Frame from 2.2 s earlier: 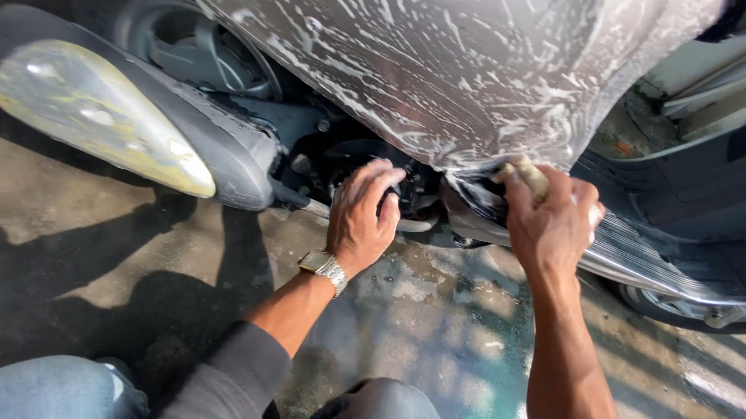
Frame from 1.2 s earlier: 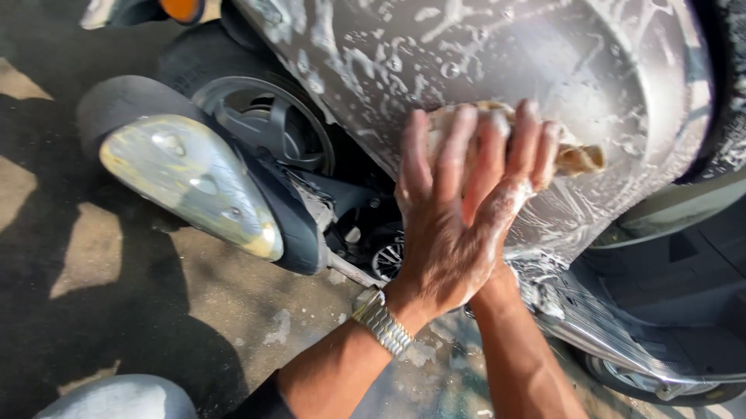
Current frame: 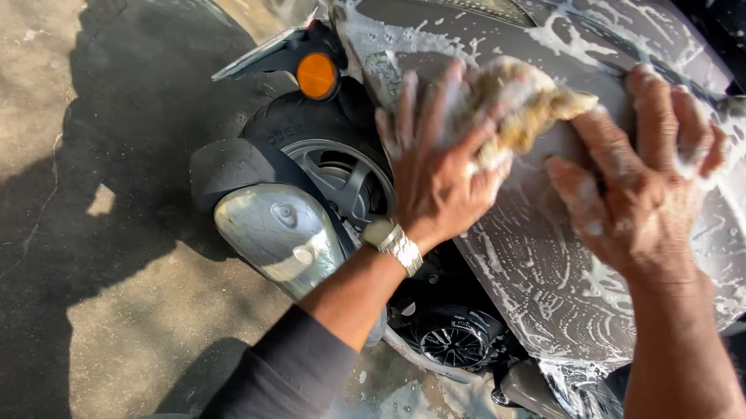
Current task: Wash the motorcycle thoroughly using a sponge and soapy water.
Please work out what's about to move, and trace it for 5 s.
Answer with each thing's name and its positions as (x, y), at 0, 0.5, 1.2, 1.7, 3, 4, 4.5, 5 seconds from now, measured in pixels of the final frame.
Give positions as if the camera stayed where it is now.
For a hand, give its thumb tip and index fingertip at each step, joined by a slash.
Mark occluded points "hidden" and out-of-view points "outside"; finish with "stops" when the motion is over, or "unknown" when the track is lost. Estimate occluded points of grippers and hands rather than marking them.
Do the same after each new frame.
soapy yellow wash cloth: (501, 107) (413, 8) outside outside (248, 44) (446, 11) outside outside
left hand: (507, 146)/(493, 98) (423, 56)/(412, 17) (392, 16)/outside outside (283, 7)/(259, 24) (473, 33)/(453, 15) (530, 64)/(518, 38) (645, 34)/(621, 17)
right hand: (555, 154)/(586, 106) (475, 73)/(534, 0) (426, 24)/outside (455, 20)/outside (407, 44)/outside (448, 127)/outside (528, 203)/(658, 85) (622, 273)/outside

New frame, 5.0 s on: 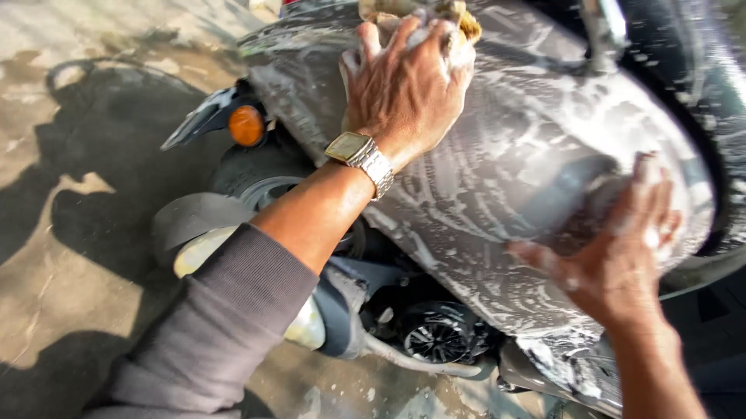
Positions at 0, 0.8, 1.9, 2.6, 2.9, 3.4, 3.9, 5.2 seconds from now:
soapy yellow wash cloth: (425, 21) (539, 228) (494, 77) (386, 108) (489, 198) (505, 236) (492, 277) (442, 310)
left hand: (463, 55)/(452, 42) (550, 286)/(572, 241) (555, 89)/(546, 87) (430, 147)/(400, 110) (503, 263)/(515, 200) (534, 275)/(529, 248) (515, 294)/(484, 266) (455, 316)/(434, 292)
right hand: (513, 250)/(646, 156) (579, 274)/(683, 214) (563, 281)/(689, 226) (505, 261)/(625, 173) (519, 276)/(606, 175) (518, 276)/(599, 189) (545, 358)/(611, 320) (453, 373)/(467, 327)

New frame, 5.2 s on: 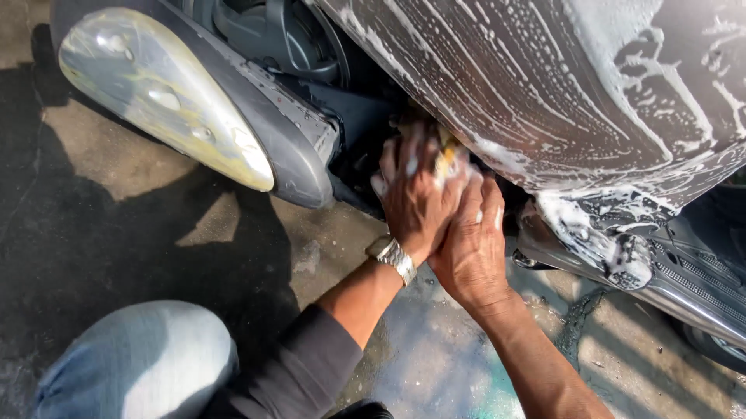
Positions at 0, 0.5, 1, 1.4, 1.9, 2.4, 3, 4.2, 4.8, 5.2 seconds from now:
soapy yellow wash cloth: (434, 149) (425, 131) (467, 192) (444, 172) (371, 123) (324, 100) (236, 38) outside outside outside
left hand: (451, 157)/(426, 125) (439, 106)/(442, 99) (465, 178)/(471, 167) (431, 135)/(430, 136) (315, 130)/(324, 108) (200, 35)/(204, 31) outside/(183, 13) outside outside outside
right hand: (438, 229)/(462, 171) (386, 217)/(438, 128) (434, 188)/(471, 187) (419, 158)/(452, 167) (336, 136)/(361, 130) (300, 117)/(329, 93) (224, 65)/(237, 32) outside/(170, 2) outside outside

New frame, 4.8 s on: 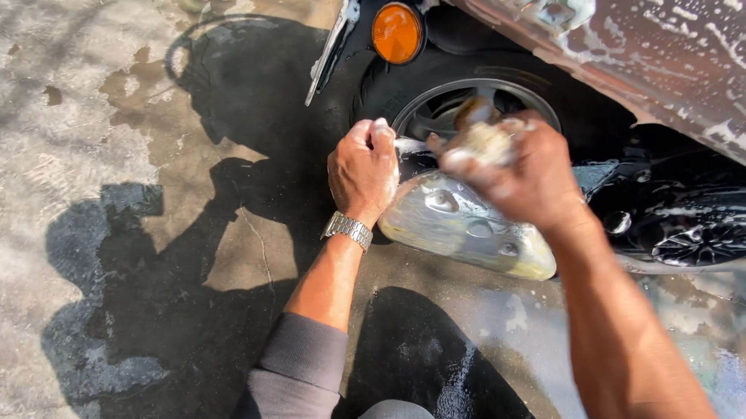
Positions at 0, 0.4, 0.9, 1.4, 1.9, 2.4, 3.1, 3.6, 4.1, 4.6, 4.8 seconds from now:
soapy yellow wash cloth: (480, 140) (427, 155) (372, 209) (394, 225) (577, 205) (584, 195) (516, 181) (582, 180) (664, 179) outside outside
left hand: (384, 125)/(394, 141) (380, 129)/(384, 141) (395, 139)/(394, 137) (379, 134)/(385, 133) (542, 206)/(523, 193) (543, 199)/(526, 192) (479, 159)/(460, 146) (476, 157)/(465, 141) (501, 169)/(476, 169) (626, 243)/(608, 201) (683, 263)/(719, 205)
right hand: (449, 161)/(471, 158) (408, 229)/(412, 190) (356, 261)/(359, 243) (399, 272)/(396, 266) (554, 222)/(567, 207) (569, 199)/(571, 207) (492, 150)/(497, 147) (497, 158)/(514, 160) (621, 198)/(644, 193) outside outside

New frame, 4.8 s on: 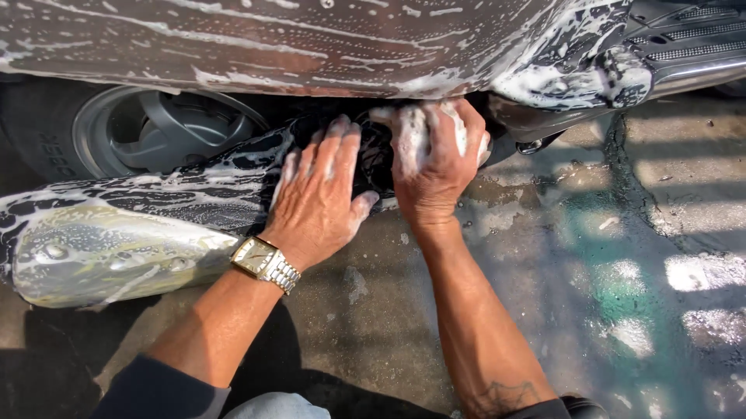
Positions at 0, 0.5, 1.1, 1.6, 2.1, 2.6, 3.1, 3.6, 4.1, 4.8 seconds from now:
soapy yellow wash cloth: (417, 130) (451, 124) (459, 151) (455, 174) (410, 210) (390, 210) (458, 175) (523, 139) (533, 148) (602, 125)
left hand: (371, 197)/(361, 133) (423, 174)/(433, 104) (471, 136)/(417, 88) (489, 133)/(421, 88) (441, 136)/(402, 90) (410, 154)/(389, 99) (443, 187)/(454, 143) (468, 158)/(476, 131) (538, 157)/(581, 100) (614, 102)/(639, 68)
right hand: (410, 119)/(435, 104) (468, 131)/(474, 124) (465, 161)/(483, 161) (417, 192)/(434, 188) (410, 216)/(416, 206) (386, 220)/(387, 210) (452, 190)/(458, 187) (490, 135)/(511, 135) (567, 140)/(547, 138) (592, 123)/(585, 125)

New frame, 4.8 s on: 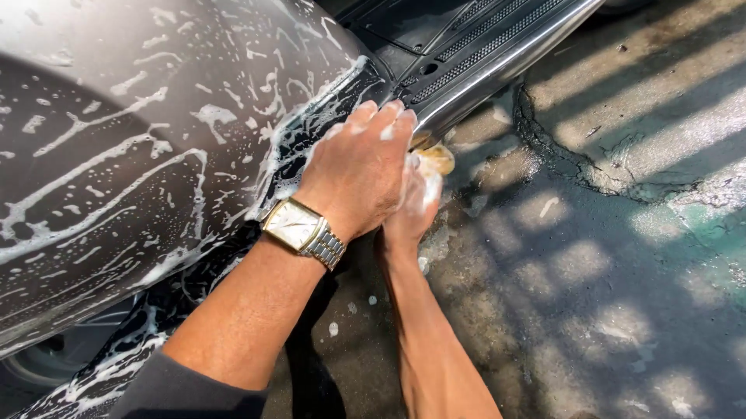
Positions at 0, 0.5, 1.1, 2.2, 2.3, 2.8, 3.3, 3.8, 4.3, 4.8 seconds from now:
soapy yellow wash cloth: (429, 165) (416, 174) (498, 103) (577, 45) (625, 11) (598, 40) (528, 78) (549, 63) (549, 60) outside
left hand: (400, 159)/(409, 118) (448, 117)/(444, 84) (497, 86)/(472, 51) outside outside outside (548, 20)/(537, 7) (554, 27)/(544, 4) (569, 17)/outside outside
right hand: (413, 171)/(418, 168) (422, 169)/(426, 161) (485, 107)/(501, 102) (573, 66)/(559, 49) (601, 39)/(594, 27) (588, 43)/(595, 33) (521, 89)/(555, 67) (550, 71)/(566, 44) (569, 25)/(592, 7) outside

